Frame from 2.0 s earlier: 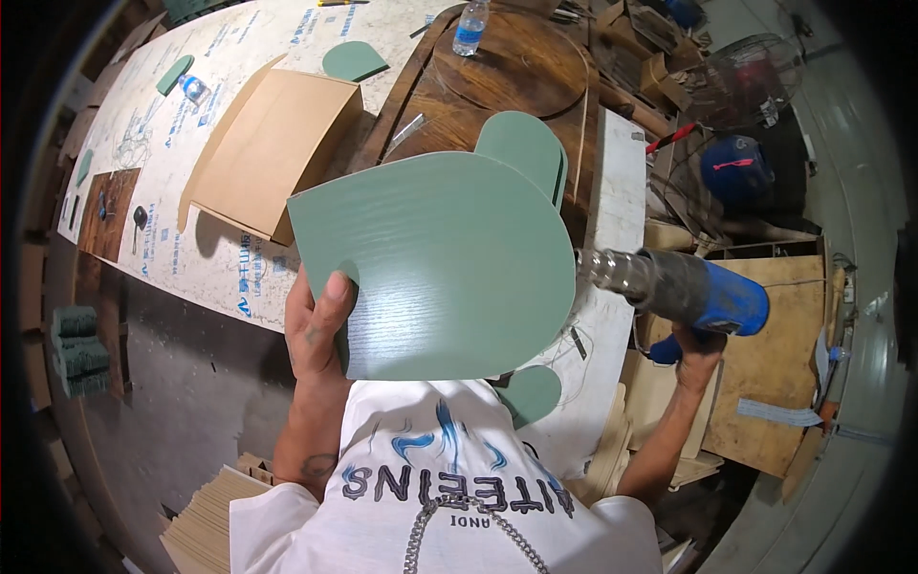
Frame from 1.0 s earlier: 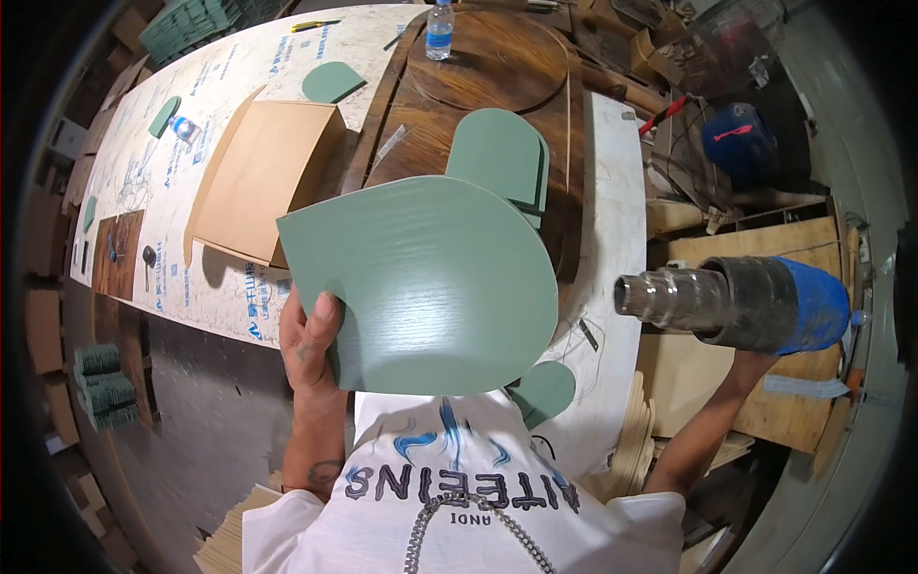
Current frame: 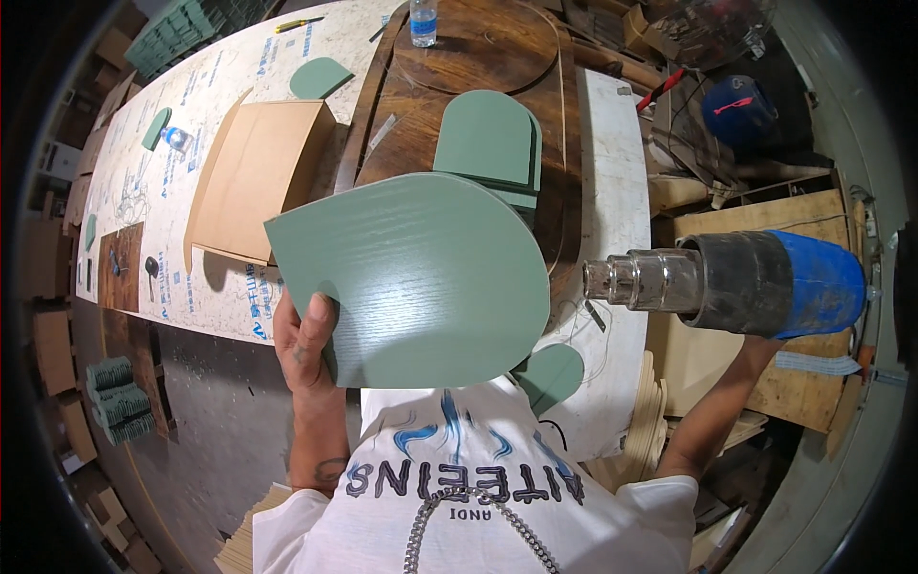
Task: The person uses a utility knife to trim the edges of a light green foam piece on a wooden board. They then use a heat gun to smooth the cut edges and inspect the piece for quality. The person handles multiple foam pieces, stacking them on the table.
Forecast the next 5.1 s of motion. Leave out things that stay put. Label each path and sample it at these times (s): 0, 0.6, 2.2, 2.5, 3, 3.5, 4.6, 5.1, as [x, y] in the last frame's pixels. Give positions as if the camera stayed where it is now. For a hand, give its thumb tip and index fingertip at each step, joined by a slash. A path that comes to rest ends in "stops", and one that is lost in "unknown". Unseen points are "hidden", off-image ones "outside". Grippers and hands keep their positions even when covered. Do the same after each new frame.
light green arch-shaped panel: [416, 283] [400, 269] [443, 281] [443, 284] [432, 293] stops
left hand: [311, 300]/[329, 257] [300, 300]/[318, 258] [370, 299]/[376, 247] [370, 309]/[375, 258] [337, 304]/[342, 264] stops

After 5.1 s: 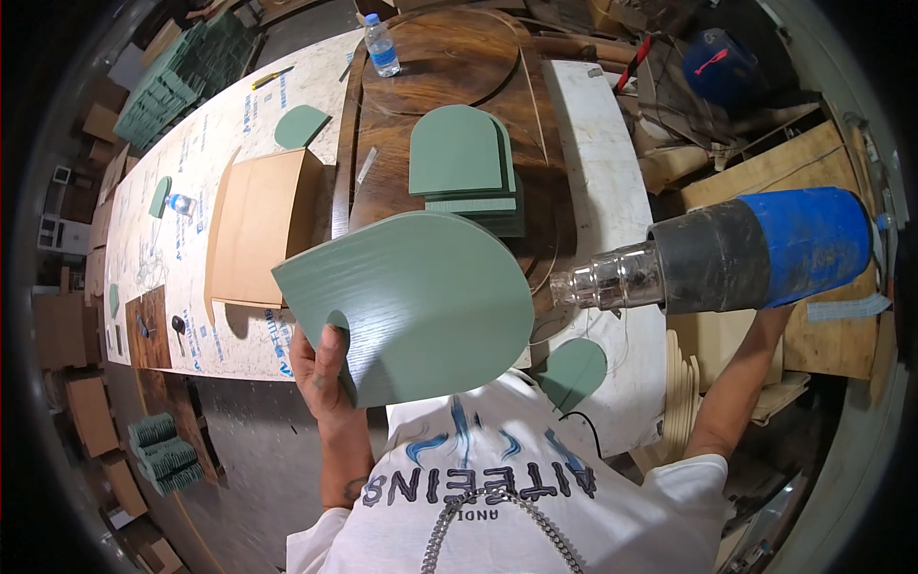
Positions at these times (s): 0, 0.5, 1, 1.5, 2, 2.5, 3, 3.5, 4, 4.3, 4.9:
light green arch-shaped panel: [409, 309] [413, 307] [411, 302] [390, 295] [390, 298] [411, 296] [432, 301] [428, 305] [419, 308] [411, 303] [393, 292]
blue and black heat gun: hidden [720, 255] [709, 180] [642, 240] [638, 236] [638, 232] [642, 239] stops
left hand: [320, 332]/[332, 293] [325, 329]/[336, 292] [324, 326]/[340, 292] [313, 339]/[328, 298] [323, 338]/[326, 299] [335, 316]/[346, 290] [341, 322]/[356, 285] [335, 331]/[347, 290] [330, 344]/[343, 301] [333, 348]/[328, 302] [333, 342]/[319, 287]

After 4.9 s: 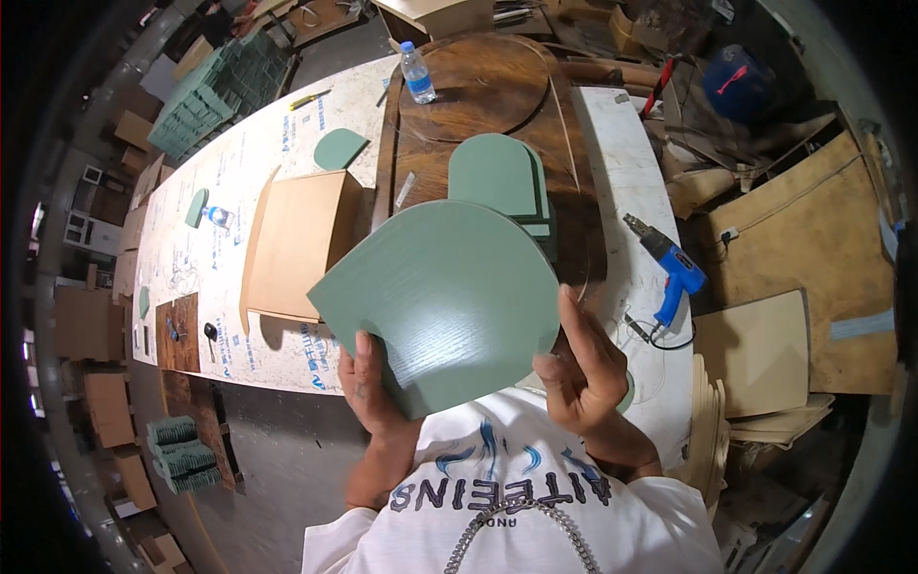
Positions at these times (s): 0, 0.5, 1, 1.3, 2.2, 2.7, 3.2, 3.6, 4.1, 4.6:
light green arch-shaped panel: [439, 307] [514, 315] [536, 327] [534, 333] [538, 336] [528, 333] [513, 337] [502, 348] [500, 368] [489, 362]
left hand: [378, 352]/[365, 301] [442, 315]/[380, 225] [590, 395]/[477, 229] [582, 393]/[488, 267] [580, 381]/[503, 286] [540, 354]/[502, 278] [473, 286]/[483, 255] [492, 289]/[485, 296] [474, 312]/[487, 289] [459, 305]/[474, 284]
right hand: [530, 360]/[561, 294] [576, 325]/[583, 307] [569, 381]/[604, 342] [568, 384]/[599, 344] [583, 382]/[599, 344] [588, 370]/[597, 337] [589, 335]/[587, 316] [576, 333]/[571, 311] [580, 344]/[574, 318] [568, 333]/[560, 309]

